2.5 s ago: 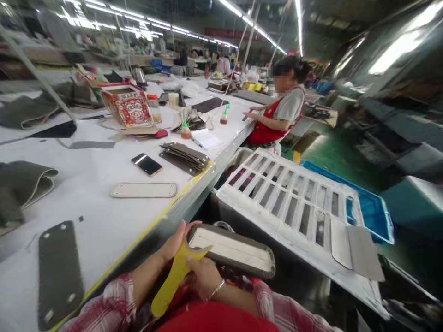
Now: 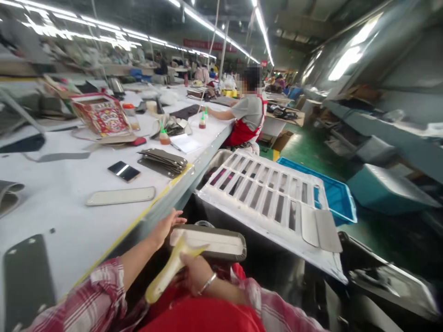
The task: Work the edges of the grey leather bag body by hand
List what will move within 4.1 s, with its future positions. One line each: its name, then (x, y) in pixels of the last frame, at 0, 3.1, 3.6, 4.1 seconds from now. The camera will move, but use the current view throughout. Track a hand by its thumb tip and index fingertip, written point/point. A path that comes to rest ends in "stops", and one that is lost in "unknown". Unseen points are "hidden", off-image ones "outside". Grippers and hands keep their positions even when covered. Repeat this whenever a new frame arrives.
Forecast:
grey leather bag body: (209, 243) (195, 237) (184, 241) (198, 242)
left hand: (177, 213)/(183, 216) (163, 234)/(169, 224) stops

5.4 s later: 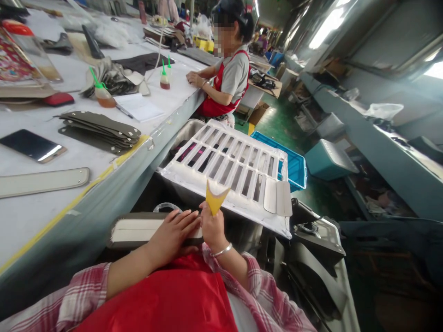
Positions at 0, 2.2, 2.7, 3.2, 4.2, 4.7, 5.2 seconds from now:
grey leather bag body: (149, 231) hidden hidden (114, 264) hidden hidden hidden
grey oval base panel with metal studs: (38, 183) (42, 177) (67, 170) (154, 235) (162, 235) (172, 231) (171, 232)

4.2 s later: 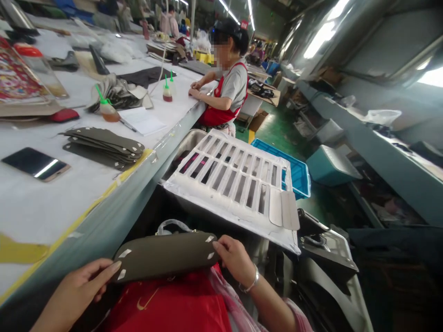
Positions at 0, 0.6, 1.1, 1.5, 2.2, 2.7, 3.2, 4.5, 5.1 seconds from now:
grey oval base panel with metal studs: (166, 255) (169, 252) (169, 253) (164, 256) (164, 255) (165, 256) (168, 256) (152, 256) (157, 251)
left hand: (121, 263)/(118, 270) (114, 256)/(108, 272) (117, 260)/(108, 276) unknown
right hand: (217, 243)/(220, 253) (210, 242)/(217, 252) (209, 243)/(217, 253) (216, 246)/(220, 254) (217, 248)/(223, 255) (219, 248)/(225, 253) (213, 244)/(219, 233) (122, 278)/(128, 237) (121, 283)/(128, 239)

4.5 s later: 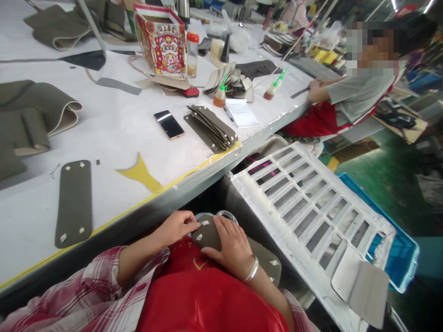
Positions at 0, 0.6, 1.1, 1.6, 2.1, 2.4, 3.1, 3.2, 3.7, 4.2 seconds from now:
grey oval base panel with metal studs: (232, 249) (236, 246) (234, 245) (234, 244) (237, 248) stops
left hand: (202, 223)/(195, 229) (201, 226)/(193, 230) (207, 224)/(195, 228) (208, 226)/(195, 227) (208, 224)/(202, 218) (209, 229)/(205, 217) (278, 299)/(281, 262) stops
right hand: (204, 249)/(214, 218) (203, 252)/(213, 219) (205, 251)/(215, 218) (205, 250)/(215, 218) (205, 254)/(215, 219) (286, 265)/(293, 254) (285, 281)/(290, 296) stops

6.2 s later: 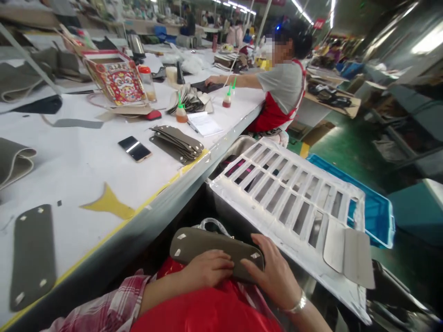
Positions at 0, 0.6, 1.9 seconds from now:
grey oval base panel with metal studs: (217, 251) (213, 251) (174, 243)
left hand: (228, 280)/(234, 278) (173, 242)/(177, 230) (169, 244)/(176, 229)
right hand: (246, 259)/(252, 239) (175, 259)/(183, 227) unknown

